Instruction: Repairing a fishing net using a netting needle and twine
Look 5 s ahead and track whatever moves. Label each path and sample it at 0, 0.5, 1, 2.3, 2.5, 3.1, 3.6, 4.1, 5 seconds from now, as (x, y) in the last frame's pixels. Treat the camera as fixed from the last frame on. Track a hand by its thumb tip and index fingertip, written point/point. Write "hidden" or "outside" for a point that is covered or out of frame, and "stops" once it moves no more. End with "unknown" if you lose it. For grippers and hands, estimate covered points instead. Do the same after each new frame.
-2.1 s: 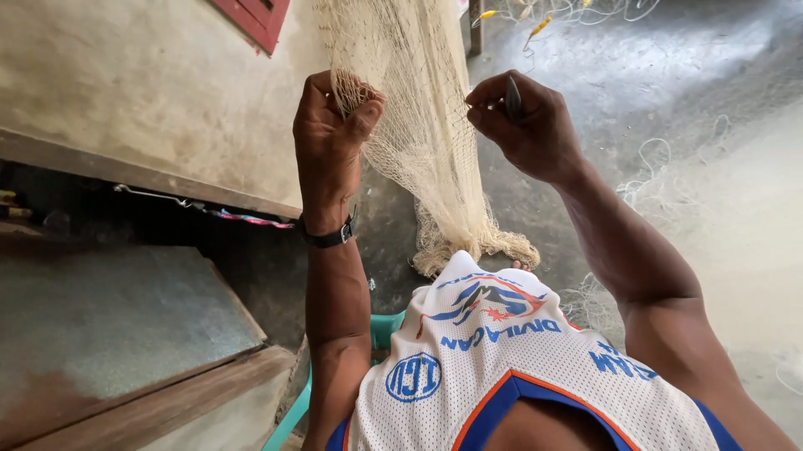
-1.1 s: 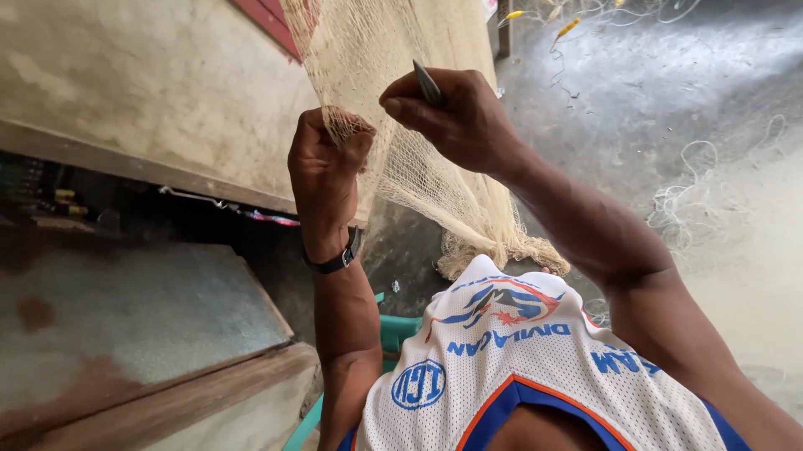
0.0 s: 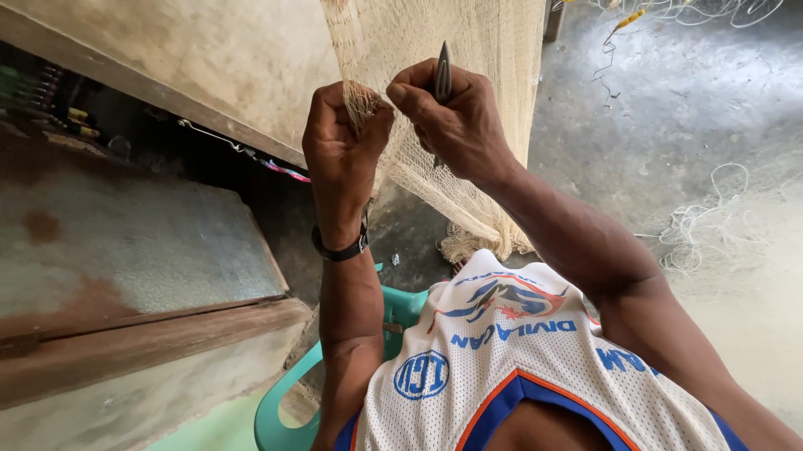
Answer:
cream fishing net: (404, 144) (409, 137) (444, 77) (469, 63) (489, 47) (466, 144) (444, 163) (458, 111) (484, 85)
gray netting needle: (442, 98) (453, 93) (429, 131) (442, 113) (441, 101) (456, 53) (412, 72) (494, 41) (558, 59)
left hand: (389, 111)/(369, 101) (386, 110)/(370, 101) (379, 116)/(364, 104) (419, 124)/(395, 98) (435, 123)/(413, 111) (425, 125)/(401, 103) (413, 134)/(389, 113) (426, 125)/(401, 102) (452, 115)/(400, 103)
right hand: (394, 89)/(396, 103) (412, 90)/(414, 90) (423, 142)/(419, 116) (446, 119)/(456, 99) (441, 113)/(438, 93) (453, 30)/(481, 60) (406, 70)/(415, 60) (542, 30)/(531, 12) outside

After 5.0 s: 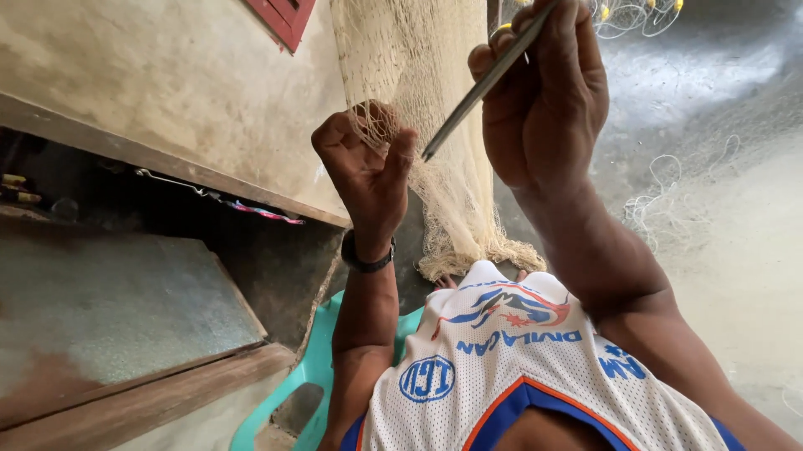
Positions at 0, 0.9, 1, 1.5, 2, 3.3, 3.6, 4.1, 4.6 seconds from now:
cream fishing net: (433, 106) (410, 122) (410, 115) (453, 127) (469, 114) (463, 125) (457, 120) (423, 160) (426, 171)
gray netting needle: (492, 78) (462, 75) (445, 31) (503, 70) (525, 102) (567, 143) (653, 179) (504, 198) (518, 154)
left hand: (408, 136)/(359, 130) (369, 150)/(338, 130) (361, 150)/(339, 131) (418, 147)/(415, 109) (421, 137)/(425, 143) (400, 125)/(401, 126) (393, 117)/(393, 121) (406, 189)/(401, 162) (427, 177)/(432, 179)
right hand: (561, 15)/(543, 13) (452, 1)/(441, 42) (461, 39)/(453, 46) (524, 9)/(494, 37) (629, 48)/(628, 50) (557, 160)/(560, 147) (636, 170)/(633, 155) (507, 208)/(490, 193) (522, 163)/(498, 150)

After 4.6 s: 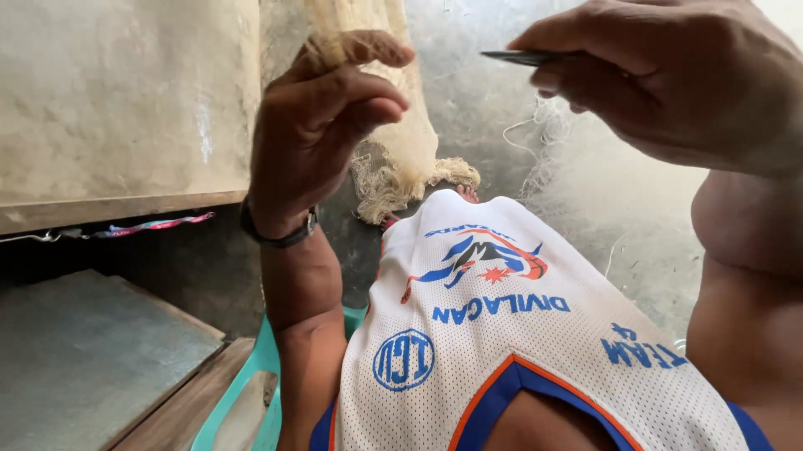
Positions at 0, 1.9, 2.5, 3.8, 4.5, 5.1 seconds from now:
cream fishing net: (399, 88) (439, 15) outside outside (632, 46) outside
gray netting needle: (540, 58) hidden outside (675, 15) outside (715, 19)
left hand: (402, 101)/(406, 99) outside outside/(243, 0) outside outside (508, 26)/(495, 29)
right hand: (543, 74)/(508, 48) (749, 114)/(727, 105) (392, 16)/(400, 23) (578, 21)/(588, 39) (725, 98)/(731, 104) (620, 19)/(627, 35)

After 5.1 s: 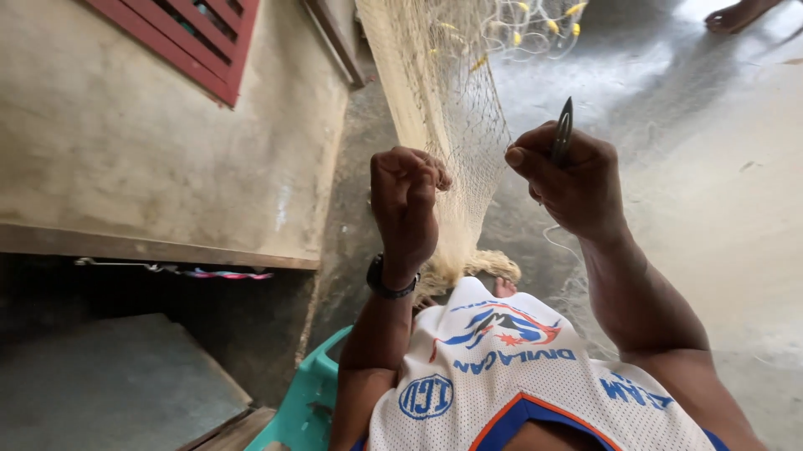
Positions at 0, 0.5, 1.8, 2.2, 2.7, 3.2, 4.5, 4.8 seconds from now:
cream fishing net: (452, 138) (427, 160) (367, 158) (371, 153) (404, 114) (441, 184) (408, 185) (394, 177)
gray netting needle: (562, 140) (526, 152) (367, 238) (372, 229) (402, 160) (446, 111) hidden (447, 208)
left hand: (429, 170)/(423, 173) (373, 182)/(370, 181) (310, 233)/(302, 233) (325, 223)/(320, 222) (374, 189)/(361, 189) (410, 170)/(388, 144) (361, 206)/(353, 202) (357, 194)/(351, 191)
right hand: (508, 152)/(517, 159) (480, 165)/(489, 171) (376, 252)/(355, 231) (378, 241)/(360, 222) (414, 182)/(409, 149) (443, 104)/(437, 98) unknown

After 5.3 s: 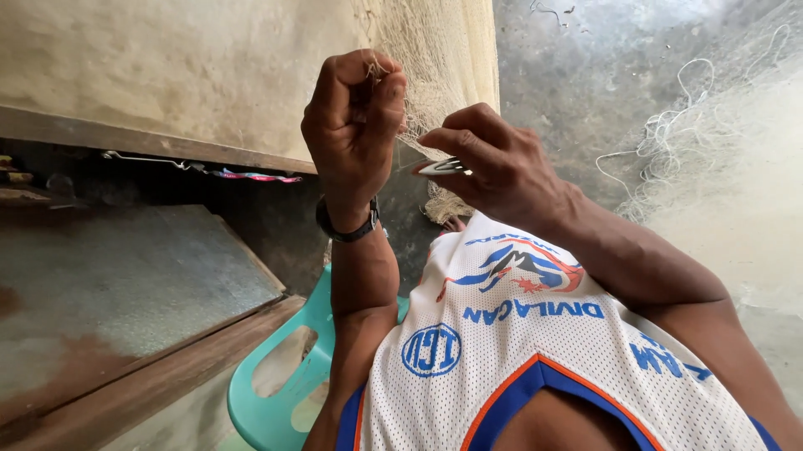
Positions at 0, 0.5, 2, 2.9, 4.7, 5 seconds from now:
cream fishing net: (439, 88) (437, 93) (467, 36) (467, 91) (442, 88) (443, 104)
gray netting needle: (445, 167) (510, 153) (359, 263) hidden hidden hidden
left hand: (394, 77)/(390, 75) (387, 84)/(383, 79) (416, 65)/(400, 53) (384, 83)/(377, 76) (347, 83)/(335, 73) (326, 93)/(316, 88)
right hand: (423, 174)/(426, 138) (457, 167)/(461, 162) (348, 224)/(335, 223) outside unknown

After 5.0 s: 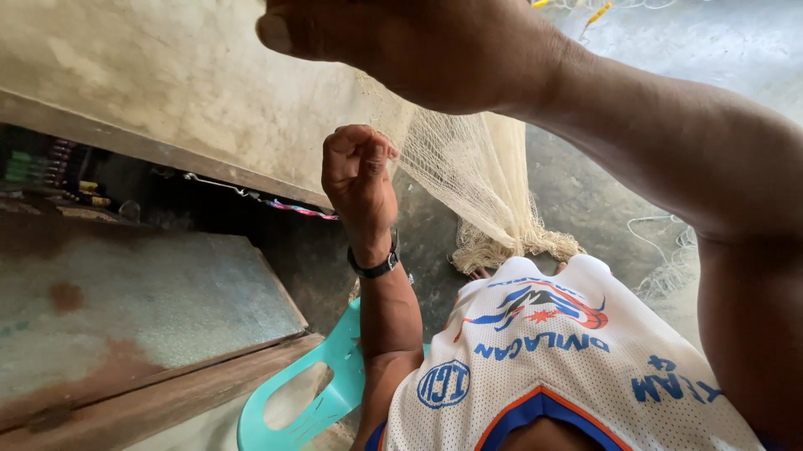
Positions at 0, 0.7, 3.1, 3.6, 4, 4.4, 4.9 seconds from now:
cream fishing net: (470, 157) (475, 150) (450, 139) (450, 136) (456, 135) (456, 118) (473, 109)
gray netting needle: hidden outside hidden hidden hidden (488, 135) (433, 164)
left hand: (379, 142)/(372, 138) (382, 134)/(376, 129) (396, 117)/(391, 113) (394, 116)/(391, 109) (402, 111)/(398, 105) (380, 122)/(377, 112) (377, 147)/(374, 137)
right hand: (273, 18)/(348, 25) (209, 36)/(266, 44) (623, 32)/(615, 15) unknown

